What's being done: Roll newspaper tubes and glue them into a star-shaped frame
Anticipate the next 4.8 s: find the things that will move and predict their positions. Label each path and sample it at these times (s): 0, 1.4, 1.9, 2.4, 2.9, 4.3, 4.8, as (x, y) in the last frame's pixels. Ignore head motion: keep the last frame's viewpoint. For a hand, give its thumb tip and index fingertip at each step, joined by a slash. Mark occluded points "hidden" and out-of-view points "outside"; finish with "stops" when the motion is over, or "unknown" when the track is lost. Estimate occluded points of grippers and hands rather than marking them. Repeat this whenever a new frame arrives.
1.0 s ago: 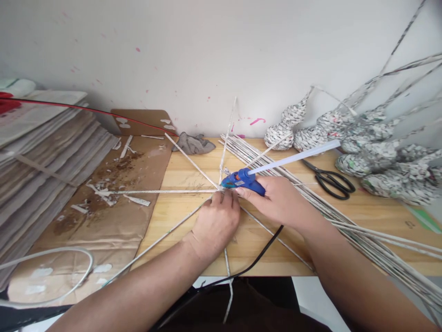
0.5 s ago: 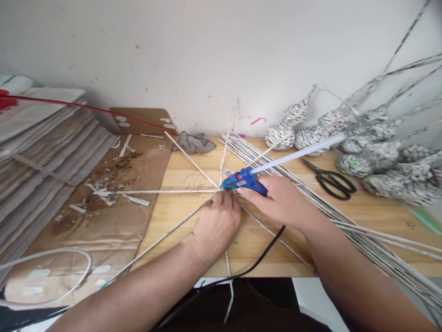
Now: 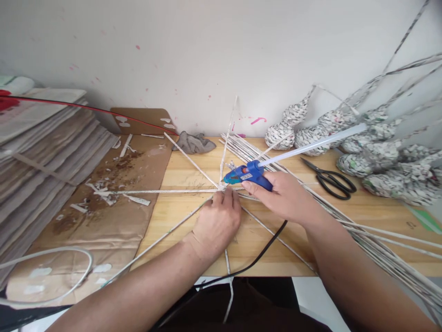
blue hot glue gun: (251, 172) (244, 180) (245, 177) (246, 177) (247, 175) (246, 177) (242, 182)
right hand: (244, 184)/(262, 197) (242, 190)/(257, 199) (242, 189)/(258, 199) (242, 189)/(257, 199) (243, 188)/(261, 199) (243, 190)/(260, 200) (241, 194)/(250, 201)

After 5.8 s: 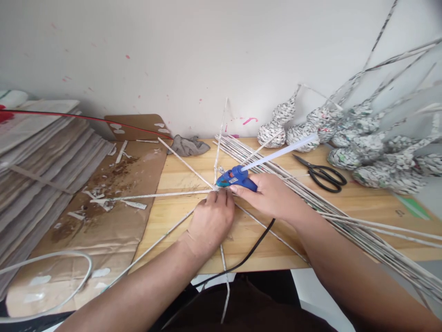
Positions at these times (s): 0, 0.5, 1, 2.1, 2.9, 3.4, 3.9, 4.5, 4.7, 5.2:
left hand: (225, 206)/(228, 193) (225, 205)/(230, 194) (226, 204)/(230, 194) (232, 207)/(235, 194) (234, 208)/(236, 197) (232, 208)/(234, 200) (237, 209)/(232, 201) (239, 209)/(234, 197) (237, 209)/(235, 197) (232, 208)/(237, 194)

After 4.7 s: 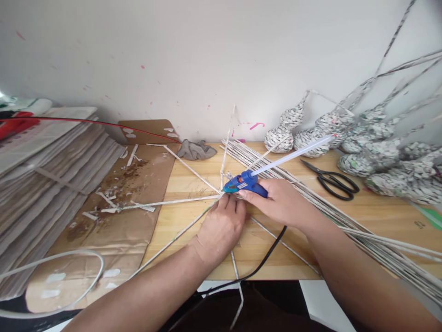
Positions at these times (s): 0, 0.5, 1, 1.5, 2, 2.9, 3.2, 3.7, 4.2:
blue hot glue gun: (247, 181) (247, 181) (246, 180) (248, 180) (247, 179) (249, 175) (250, 173) stops
right hand: (242, 192)/(259, 203) (242, 193)/(258, 202) (243, 193)/(258, 203) (243, 193)/(259, 203) (243, 190)/(256, 202) (245, 181)/(248, 191) (245, 181)/(251, 190) (246, 180)/(252, 191) (248, 177)/(253, 190)

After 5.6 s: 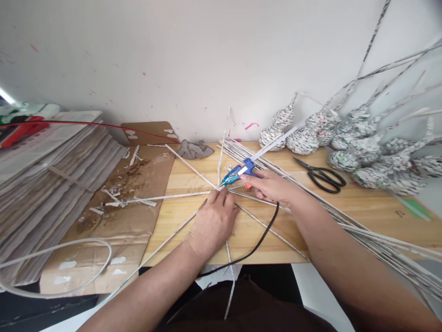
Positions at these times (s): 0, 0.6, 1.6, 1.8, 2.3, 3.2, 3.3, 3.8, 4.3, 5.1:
right hand: (240, 176)/(245, 186) (242, 177)/(244, 187) (238, 185)/(244, 187) (238, 184)/(245, 188) (238, 184)/(247, 190) (239, 182)/(249, 192) (240, 180)/(246, 190) (239, 176)/(242, 187) stops

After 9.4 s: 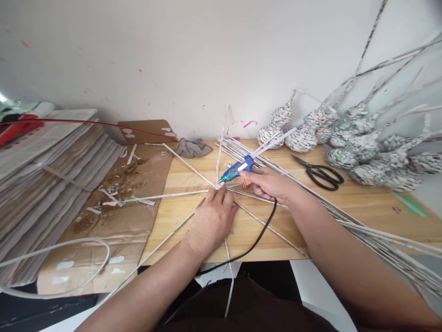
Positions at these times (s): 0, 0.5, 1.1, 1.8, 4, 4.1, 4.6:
blue hot glue gun: (244, 165) (244, 165) (244, 166) (240, 166) (131, 183) (126, 180) (116, 220)
right hand: (239, 172)/(242, 184) (239, 172)/(243, 184) (240, 173)/(243, 184) (238, 173)/(245, 184) (146, 213)/(139, 202) (137, 212)/(132, 199) (99, 267)/(114, 235)

